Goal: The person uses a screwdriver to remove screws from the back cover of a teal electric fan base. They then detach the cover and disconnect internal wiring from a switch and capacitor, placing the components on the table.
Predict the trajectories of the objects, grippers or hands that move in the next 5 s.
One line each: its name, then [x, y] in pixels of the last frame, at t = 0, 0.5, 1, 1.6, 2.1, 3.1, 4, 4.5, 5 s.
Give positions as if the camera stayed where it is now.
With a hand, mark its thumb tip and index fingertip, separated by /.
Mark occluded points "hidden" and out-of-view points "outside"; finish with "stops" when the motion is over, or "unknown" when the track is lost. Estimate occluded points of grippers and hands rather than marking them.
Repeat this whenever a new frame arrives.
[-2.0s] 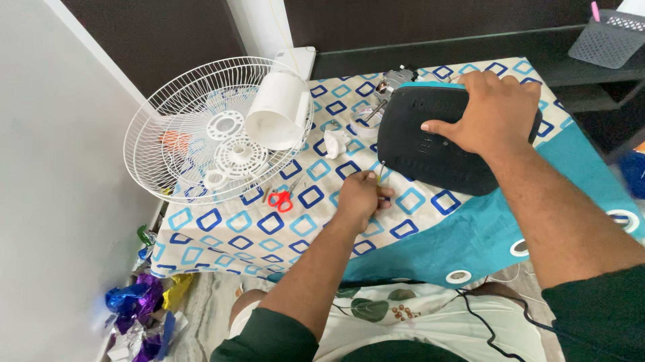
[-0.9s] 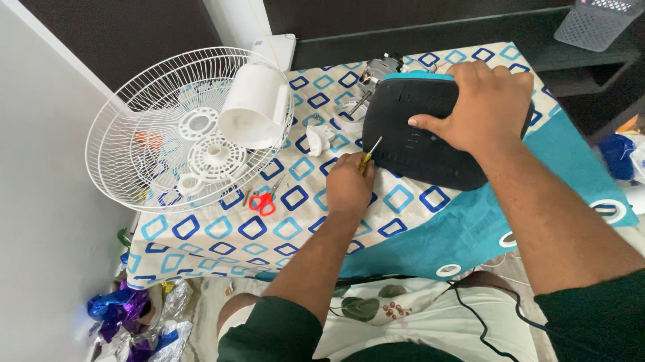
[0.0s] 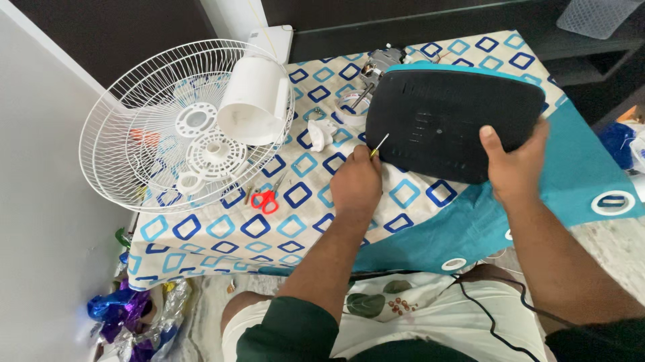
yellow-handled screwdriver: [376, 151] [376, 150] [378, 153] [379, 153] [355, 157] [334, 155] [353, 147] [351, 159] [351, 157]
black base cover: [451, 124] [456, 124] [454, 126] [456, 126] [454, 126] [455, 127] [453, 129] [452, 146] [461, 156]
teal fan base: [453, 68] [459, 67] [463, 70] [465, 70] [459, 69] [458, 70] [454, 72] [460, 124] [460, 124]
left hand: [375, 154]/[365, 158] [378, 155]/[369, 155] [378, 158]/[369, 157] [379, 158]/[370, 161] [358, 163]/[352, 157] [342, 149]/[344, 138] [382, 150]/[370, 148] [381, 160]/[374, 163] [372, 153]/[375, 159]
right hand: [484, 131]/[524, 111] [480, 148]/[490, 131] [480, 149]/[488, 135] [481, 149]/[490, 135] [480, 149]/[487, 135] [480, 149]/[488, 135] [473, 150]/[491, 134] [495, 150]/[521, 123] [525, 161]/[508, 166]

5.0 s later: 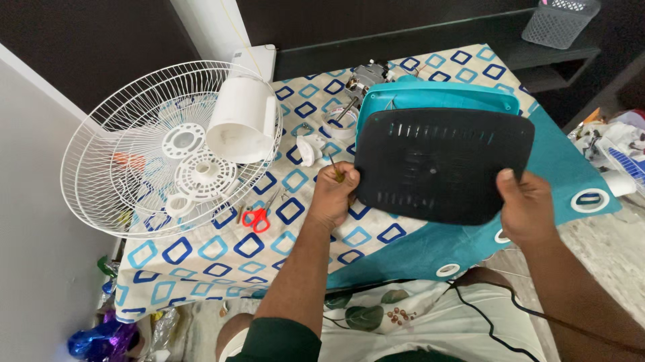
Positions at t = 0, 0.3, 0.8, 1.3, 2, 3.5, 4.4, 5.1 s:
yellow-handled screwdriver: [338, 173] [337, 174] [339, 173] [337, 172] [370, 194] [419, 193] [402, 188] [400, 184]
black base cover: [441, 166] [601, 116] [565, 133] [542, 120] [540, 125] stops
left hand: [357, 168]/[361, 174] [357, 162]/[362, 164] [359, 163]/[362, 164] [360, 164]/[363, 164] [357, 168]/[372, 185] [386, 174]/[365, 157] [398, 203]/[395, 196] [395, 201]/[394, 193]
right hand: [501, 168]/[487, 173] [640, 154]/[596, 131] [570, 161]/[557, 177] [532, 149]/[537, 172] [421, 204]/[429, 197] [409, 195]/[407, 207] [434, 150]/[408, 160] [421, 155]/[409, 161]

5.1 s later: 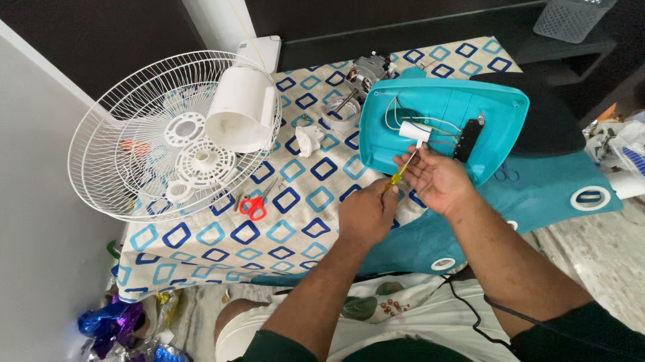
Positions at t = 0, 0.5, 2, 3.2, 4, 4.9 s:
yellow-handled screwdriver: [400, 173] [403, 174] [412, 168] [414, 176] [415, 173] [416, 167]
white cylindrical capacitor: [414, 132] [414, 132] [408, 139] [407, 145] [406, 149] [406, 152]
left hand: [395, 190]/[394, 183] [398, 190]/[396, 191] [412, 169]/[413, 190] [412, 168]/[422, 180] [411, 169]/[420, 184] [419, 171]/[421, 182]

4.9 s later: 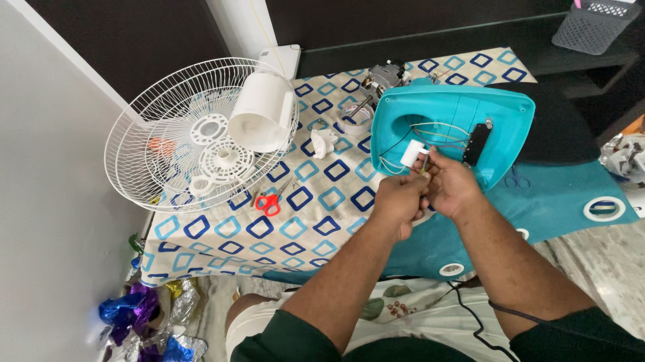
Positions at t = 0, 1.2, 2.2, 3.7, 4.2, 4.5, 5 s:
yellow-handled screwdriver: [422, 169] [399, 159] [389, 157] [396, 164] [398, 164] [397, 163] [407, 168]
left hand: [425, 173]/[427, 183] [413, 171]/[401, 148] [407, 170]/[392, 162] [410, 171]/[404, 158] [409, 175]/[401, 157] [408, 171]/[399, 155] [413, 175]/[413, 163]
right hand: [435, 147]/[422, 157] [427, 151]/[424, 158] [424, 163]/[422, 168] [429, 164]/[422, 167] [428, 169]/[424, 172] [433, 168]/[426, 172] [424, 172]/[419, 175]

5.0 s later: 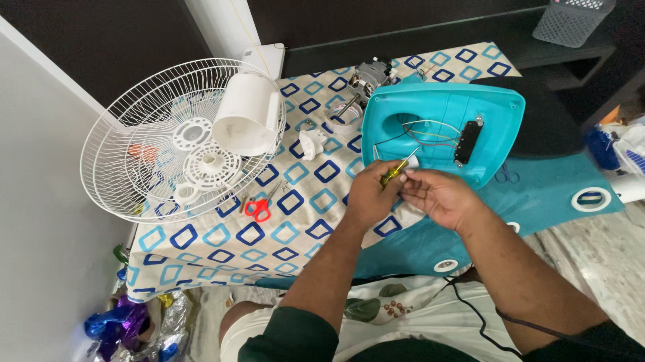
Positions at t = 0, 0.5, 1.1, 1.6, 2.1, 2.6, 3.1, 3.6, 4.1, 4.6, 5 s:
yellow-handled screwdriver: [397, 170] [376, 174] [276, 183] [320, 168] [322, 174] stops
white cylindrical capacitor: [410, 162] [403, 166] [402, 165] [397, 172] [399, 182] [384, 201] [387, 223] stops
left hand: [403, 177]/[403, 164] [380, 180]/[377, 173] [280, 187]/[277, 181] [328, 179]/[324, 167] [334, 182]/[327, 173] [382, 168]/[383, 175] [381, 183]/[380, 169] [379, 186]/[382, 185] [379, 189]/[380, 178] [381, 189]/[380, 185] [377, 186]/[378, 184]
right hand: [414, 173]/[409, 175] [412, 168]/[405, 179] [414, 169]/[406, 178] [391, 187]/[393, 170] [393, 194]/[392, 174] [379, 217]/[380, 201] [385, 170]/[385, 177] [392, 172]/[389, 177] [395, 171]/[391, 177] [397, 169]/[393, 179] [403, 164]/[399, 172]

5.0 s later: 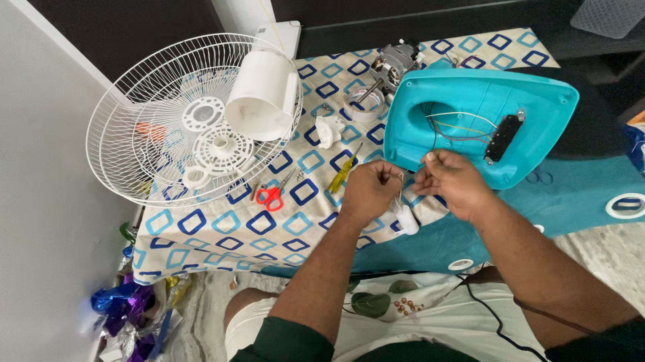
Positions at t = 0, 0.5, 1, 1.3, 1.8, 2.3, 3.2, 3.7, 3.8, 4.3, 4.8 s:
white cylindrical capacitor: [407, 220] [407, 219] [406, 191] [407, 186] [403, 221] stops
left hand: [399, 180]/[400, 178] [395, 177]/[398, 177] [366, 155]/[374, 159] [369, 156]/[375, 159] [400, 181]/[404, 179] [400, 179]/[403, 178] [399, 175]/[402, 179] [398, 178]/[401, 179] [401, 179]/[401, 181] [398, 176]/[400, 176] [399, 174]/[399, 175]
right hand: [427, 157]/[422, 165] [418, 168]/[416, 163] [404, 212]/[398, 186] [405, 196]/[400, 187] [406, 183]/[404, 186] [406, 184]/[403, 186] [406, 186]/[407, 189] [412, 174]/[407, 176] [411, 173]/[407, 178] [407, 177]/[405, 183] [405, 177]/[405, 186]

